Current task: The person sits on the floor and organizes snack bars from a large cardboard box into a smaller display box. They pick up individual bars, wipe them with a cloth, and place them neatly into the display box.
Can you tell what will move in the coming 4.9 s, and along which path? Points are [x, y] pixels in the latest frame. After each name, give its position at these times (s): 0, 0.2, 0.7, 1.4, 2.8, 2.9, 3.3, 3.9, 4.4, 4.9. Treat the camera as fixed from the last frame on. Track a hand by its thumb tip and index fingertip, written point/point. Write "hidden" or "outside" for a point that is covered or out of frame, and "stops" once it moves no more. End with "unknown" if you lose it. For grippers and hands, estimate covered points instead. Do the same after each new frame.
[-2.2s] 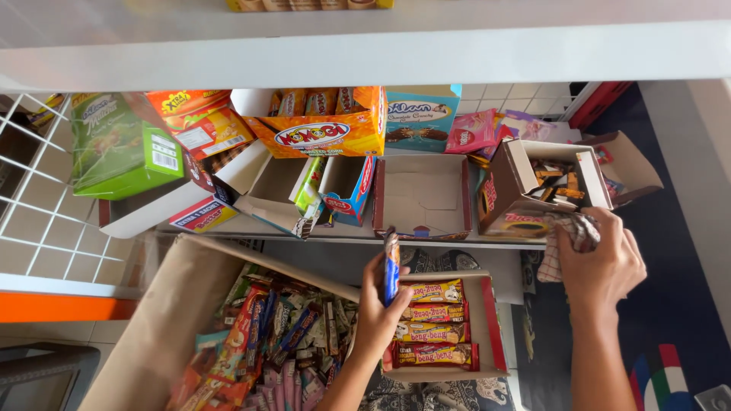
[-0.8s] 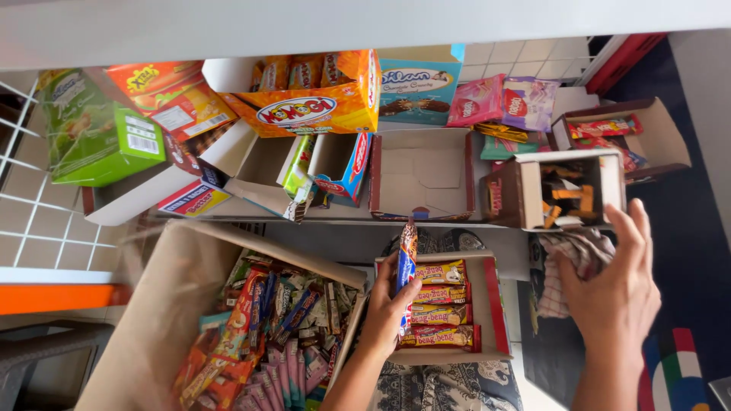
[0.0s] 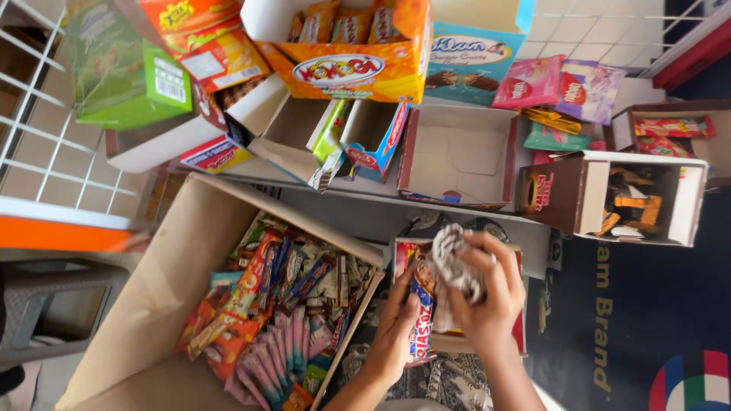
checkered cloth: [455, 269] [394, 320] [393, 308] [414, 326] [457, 221] [458, 220] [457, 217] [475, 231] [426, 292] [444, 322]
blue Blastoz snack bar: [421, 311] [383, 265] [373, 270] [387, 283] [443, 131] [436, 138] [425, 139] [421, 150] stops
blue Blastoz snack bar: [281, 263] [281, 263] [281, 263] [281, 263] [281, 263] [281, 263] [281, 263] [281, 263] [281, 256] [319, 293]
left hand: [413, 298]/[412, 263] [377, 283]/[375, 248] [363, 281]/[374, 254] [394, 280]/[386, 243] [449, 159]/[451, 121] [443, 162]/[441, 139] [435, 161]/[431, 153] [460, 200]/[467, 170] [279, 264]/[256, 248] [315, 285]/[307, 258]
right hand: [446, 286]/[458, 260] [402, 347]/[395, 313] [406, 321]/[400, 293] [405, 317]/[411, 289] [454, 226]/[470, 190] [455, 227]/[469, 192] [454, 226]/[466, 194] [458, 233]/[477, 200] [415, 290]/[440, 268] [432, 323]/[451, 296]

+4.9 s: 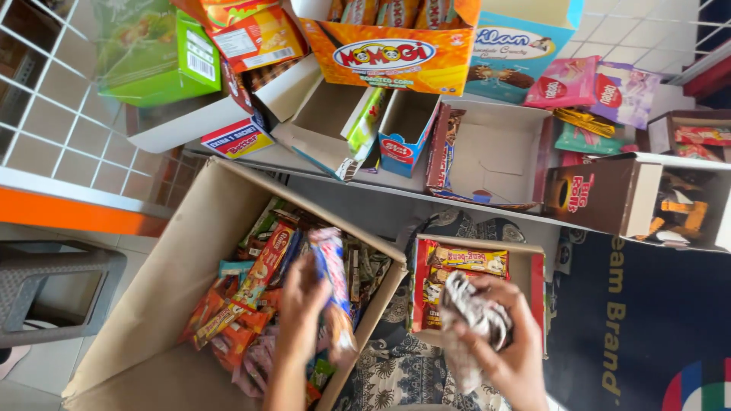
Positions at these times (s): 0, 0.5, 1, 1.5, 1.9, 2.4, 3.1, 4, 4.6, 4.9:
checkered cloth: [472, 325] [518, 307] [530, 301] [514, 297] [452, 379] [449, 377] [449, 373] [489, 291] [494, 291] [453, 366]
blue Blastoz snack bar: [332, 291] [461, 348] [473, 354] [463, 345] [454, 305] [443, 293] [454, 305] [451, 327] [452, 337] [434, 294]
left hand: [331, 284]/[321, 255] [468, 325]/[470, 292] [482, 315]/[489, 292] [458, 304]/[474, 284] [459, 307]/[452, 277] [429, 279]/[442, 262] [431, 289]/[452, 273] [435, 292]/[449, 271] [440, 294]/[454, 277] [415, 270]/[422, 249]
right hand: [459, 326]/[479, 299] [508, 326]/[529, 299] [524, 328]/[535, 295] [504, 320]/[514, 290] [458, 399]/[457, 371] outside/[456, 375] [448, 396]/[455, 367] [493, 306]/[504, 274] [491, 303]/[502, 273] [467, 387]/[462, 355]

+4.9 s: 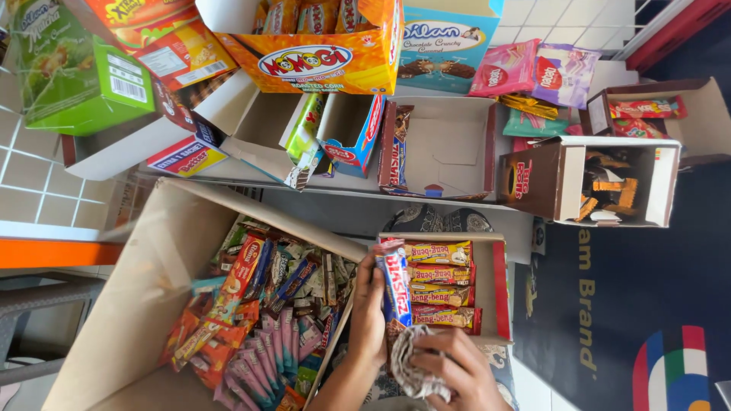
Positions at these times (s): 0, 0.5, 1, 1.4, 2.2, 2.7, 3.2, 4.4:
checkered cloth: [416, 361] [424, 332] [458, 292] [442, 349] [491, 331] [486, 328] [451, 248] [452, 306]
blue Blastoz snack bar: [395, 291] [411, 300] [421, 332] [404, 302] [432, 129] [423, 134] [420, 143] [416, 151]
left hand: [375, 270]/[382, 248] [400, 278]/[401, 254] [406, 283]/[428, 275] [388, 270]/[400, 247] [442, 135]/[438, 99] [428, 157]/[436, 139] [425, 179]/[429, 144] [292, 280]/[290, 273]
right hand: [432, 381]/[422, 350] [437, 343]/[434, 314] [446, 300]/[457, 278] [427, 350]/[431, 323] [481, 327]/[488, 306] [474, 324]/[481, 303] [444, 243]/[466, 189] [442, 309]/[450, 280]

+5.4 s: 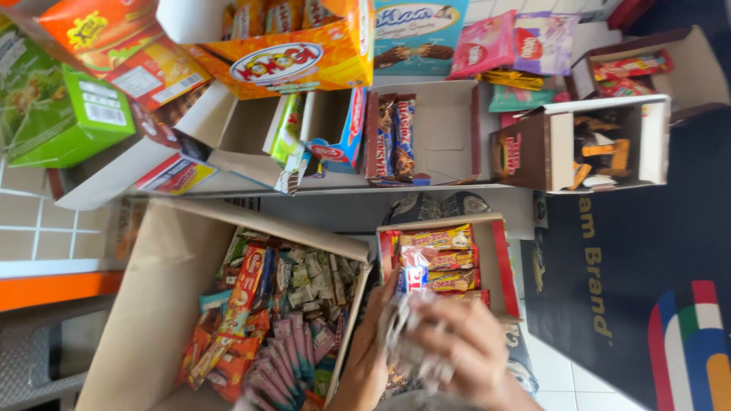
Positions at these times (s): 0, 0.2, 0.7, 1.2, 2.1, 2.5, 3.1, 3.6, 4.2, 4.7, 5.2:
checkered cloth: [413, 340] [450, 280] [462, 275] [470, 286] [431, 364] [460, 294] [446, 293] [424, 278] [415, 331] [403, 358] [411, 335]
blue Blastoz snack bar: [410, 299] [421, 330] [429, 325] [438, 334] [397, 285] [420, 313] [412, 317] [401, 309] [394, 287] [393, 290] [390, 284]
left hand: [388, 318]/[394, 273] [417, 310]/[425, 269] [420, 301]/[429, 263] [409, 329]/[443, 280] [390, 287]/[387, 250] [416, 303]/[419, 263] [405, 303]/[411, 263] [388, 294]/[401, 275] [367, 282]/[381, 255] [371, 278]/[377, 246] [371, 279]/[390, 253]
right hand: [411, 356]/[419, 327] [464, 291]/[462, 254] [462, 299]/[464, 267] [459, 307]/[470, 276] [438, 391]/[430, 358] [461, 309]/[462, 277] [449, 297]/[453, 269] [427, 297]/[421, 265] [417, 350]/[413, 321] [408, 375]/[403, 347] [423, 344]/[415, 315]

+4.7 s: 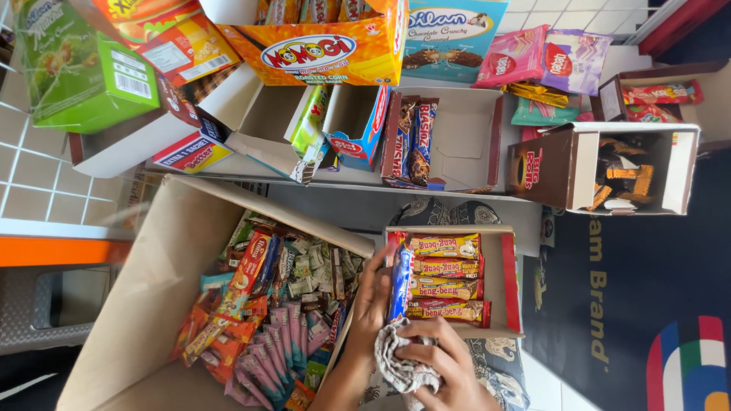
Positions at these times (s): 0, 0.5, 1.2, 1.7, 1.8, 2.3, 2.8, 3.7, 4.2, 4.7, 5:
checkered cloth: [404, 360] [414, 338] [427, 352] [450, 289] [434, 315] [507, 338] [510, 333] [511, 333] [505, 332] [490, 325] [476, 331]
blue Blastoz snack bar: [400, 291] [398, 285] [401, 291] [419, 311] [404, 293] [457, 159] [462, 122] [452, 140] [449, 138] [447, 137] [439, 142]
left hand: [380, 276]/[387, 246] [379, 278]/[400, 254] [390, 284]/[397, 260] [409, 294]/[421, 273] [390, 282]/[405, 264] [474, 156]/[445, 107] [482, 127]/[465, 87] [449, 174]/[460, 145] [439, 172]/[450, 134] [440, 157]/[453, 151] [421, 215]/[435, 195]
right hand: [407, 377]/[406, 348] [425, 348]/[421, 318] [429, 369]/[430, 338] [449, 298]/[456, 269] [440, 324]/[440, 295] [500, 341]/[511, 314] [503, 338]/[514, 312] [504, 336]/[512, 309] [502, 341]/[506, 314] [485, 340]/[490, 309] [472, 341]/[477, 311]

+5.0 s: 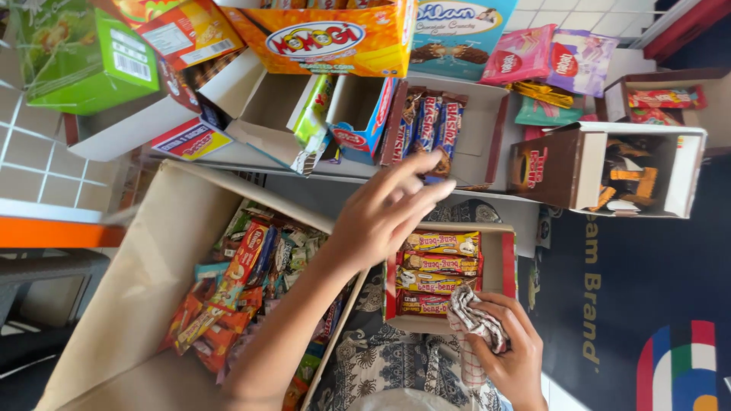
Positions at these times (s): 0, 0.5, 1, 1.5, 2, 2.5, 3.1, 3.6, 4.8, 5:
checkered cloth: [475, 325] [405, 312] [404, 315] [406, 316] [410, 313] [378, 339] [399, 328] [405, 350] [419, 344] [444, 305]
blue Blastoz snack bar: [265, 253] [265, 253] [265, 253] [267, 245] [263, 243] [385, 287] [400, 270] [396, 274] [401, 270] [429, 277]
left hand: [429, 206]/[446, 186] [322, 277]/[294, 248] [342, 273]/[321, 257] [289, 269]/[275, 252] [267, 257]/[256, 241] [366, 289]/[383, 265] [378, 258]/[398, 244] [374, 257]/[392, 242] [378, 255]/[394, 243] [409, 274]/[428, 253]
right hand: [470, 335]/[477, 306] [406, 327]/[400, 289] [404, 328]/[400, 291] [407, 327]/[405, 290] [411, 326]/[410, 290] [385, 352]/[387, 317] [406, 342]/[404, 311] [414, 372]/[408, 339] [428, 361]/[421, 332] [439, 321]/[442, 293]

